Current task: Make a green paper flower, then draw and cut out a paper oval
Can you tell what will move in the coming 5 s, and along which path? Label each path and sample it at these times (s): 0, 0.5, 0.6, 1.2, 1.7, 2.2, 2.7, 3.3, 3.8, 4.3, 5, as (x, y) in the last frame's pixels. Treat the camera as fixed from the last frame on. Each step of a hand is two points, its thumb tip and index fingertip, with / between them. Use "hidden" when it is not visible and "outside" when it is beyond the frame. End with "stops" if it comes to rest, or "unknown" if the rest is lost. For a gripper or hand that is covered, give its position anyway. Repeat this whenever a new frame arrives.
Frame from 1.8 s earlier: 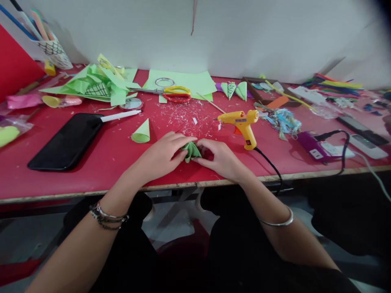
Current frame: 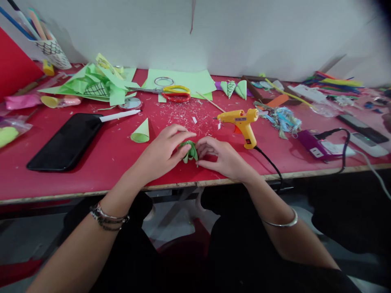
green folded paper flower: (190, 151) (187, 152) (187, 152) (185, 152) (184, 151) (185, 151) (194, 137) (189, 142) (193, 137) (191, 135) (177, 146)
left hand: (190, 145)/(197, 137) (187, 142)/(190, 141) (186, 142)/(190, 140) (186, 143)/(191, 141) (186, 143)/(190, 140) (185, 143)/(186, 140) (177, 133)/(177, 116) (186, 157)/(183, 125) (183, 151)/(173, 138) (179, 142)/(177, 138) (179, 143)/(179, 136)
right hand: (197, 164)/(196, 151) (194, 161)/(193, 152) (195, 159)/(193, 150) (192, 162)/(188, 155) (190, 159)/(187, 160) (195, 158)/(191, 160) (203, 147)/(198, 148) (198, 152)/(189, 153) (202, 147)/(190, 146) (199, 147)/(188, 146) (185, 157)/(180, 159)

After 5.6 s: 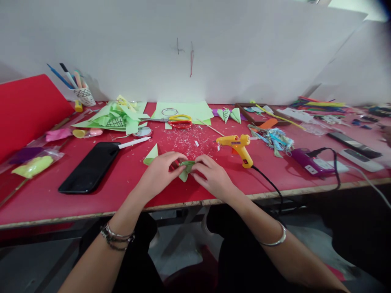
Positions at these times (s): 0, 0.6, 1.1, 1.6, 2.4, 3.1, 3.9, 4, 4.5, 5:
green folded paper flower: (186, 169) (186, 167) (181, 158) (179, 153) stops
yellow hot glue gun: (237, 145) (237, 145) (237, 145) (237, 144) (220, 151) (221, 150) (220, 149) (220, 149) (220, 148) (236, 142)
left hand: (185, 166)/(188, 162) (183, 164)/(185, 155) (175, 157)/(173, 153) (173, 155)/(170, 151) stops
right hand: (193, 173)/(191, 173) (191, 172)/(189, 173) (239, 148)/(240, 149) (236, 155)/(242, 150) (214, 160)/(220, 163) (218, 160)/(220, 161) (218, 161)/(218, 160) (218, 161)/(220, 161) (219, 161)/(220, 160) (228, 150)/(235, 150)

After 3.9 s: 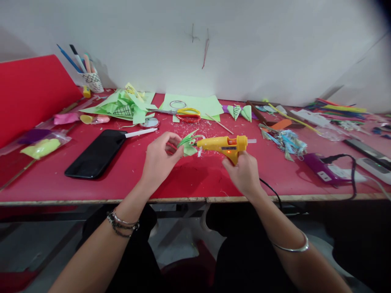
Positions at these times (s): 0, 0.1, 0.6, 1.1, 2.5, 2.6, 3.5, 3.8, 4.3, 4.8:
green folded paper flower: (188, 145) (188, 144) (188, 145) (189, 144) (198, 165) (198, 166) (199, 168) stops
yellow hot glue gun: (229, 146) (229, 146) (229, 146) (246, 140) (242, 145) stops
left hand: (183, 147)/(181, 145) (182, 147)/(180, 144) (180, 146)/(179, 143) (181, 147)/(180, 144) (193, 162)/(196, 160) (194, 162)/(197, 160) (201, 160)/(203, 156) stops
right hand: (226, 158)/(226, 157) (227, 158)/(228, 159) (227, 158)/(229, 157) (237, 148)/(244, 148) (217, 168)/(201, 169) (214, 169)/(201, 170) (209, 172)/(203, 172) (206, 171)/(203, 173) (203, 170)/(202, 172) (203, 170)/(203, 171)

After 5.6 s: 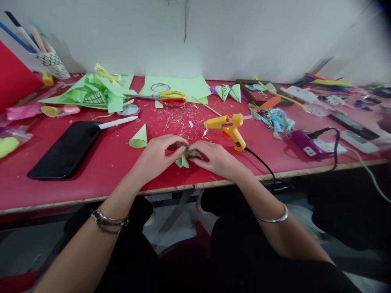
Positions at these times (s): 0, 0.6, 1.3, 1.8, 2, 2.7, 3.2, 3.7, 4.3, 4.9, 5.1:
left hand: (185, 148)/(188, 145) (182, 154)/(186, 144) (180, 155)/(184, 151) (181, 156)/(185, 151) (181, 155)/(185, 152) (183, 156)/(185, 150) (181, 156)/(186, 150) (182, 159)/(185, 152) (185, 159)/(186, 153) stops

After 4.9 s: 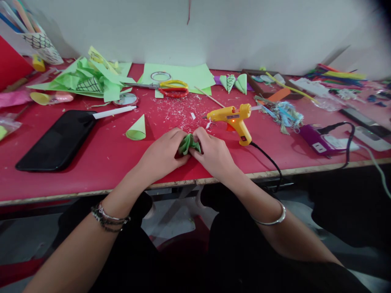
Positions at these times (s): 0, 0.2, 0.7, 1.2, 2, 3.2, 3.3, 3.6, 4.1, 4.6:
right hand: (194, 148)/(192, 143) (194, 148)/(193, 143) (194, 148)/(192, 143) (195, 151)/(190, 143) (194, 151)/(192, 144) (193, 153)/(192, 148) (193, 153)/(191, 146) (191, 153)/(188, 155) stops

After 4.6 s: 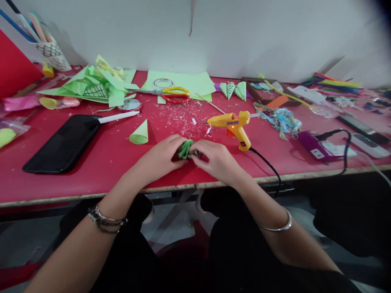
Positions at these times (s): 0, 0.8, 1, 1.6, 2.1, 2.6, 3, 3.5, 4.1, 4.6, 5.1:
left hand: (187, 158)/(188, 153) (187, 159)/(188, 151) (186, 158)/(188, 152) (178, 156)/(183, 149) (180, 157)/(188, 142) (183, 154)/(187, 145) (181, 153)/(186, 144) (185, 151)/(185, 145) (177, 149)/(182, 129) (174, 136)/(178, 136) (189, 149)/(185, 146)
right hand: (194, 156)/(190, 157) (205, 145)/(202, 149) (206, 146)/(202, 148) (204, 142)/(203, 150) (190, 159)/(187, 149) (192, 156)/(189, 148) (193, 156)/(186, 155) (198, 155)/(190, 158) (201, 150)/(198, 150) (201, 148)/(199, 150) (197, 152)/(197, 155)

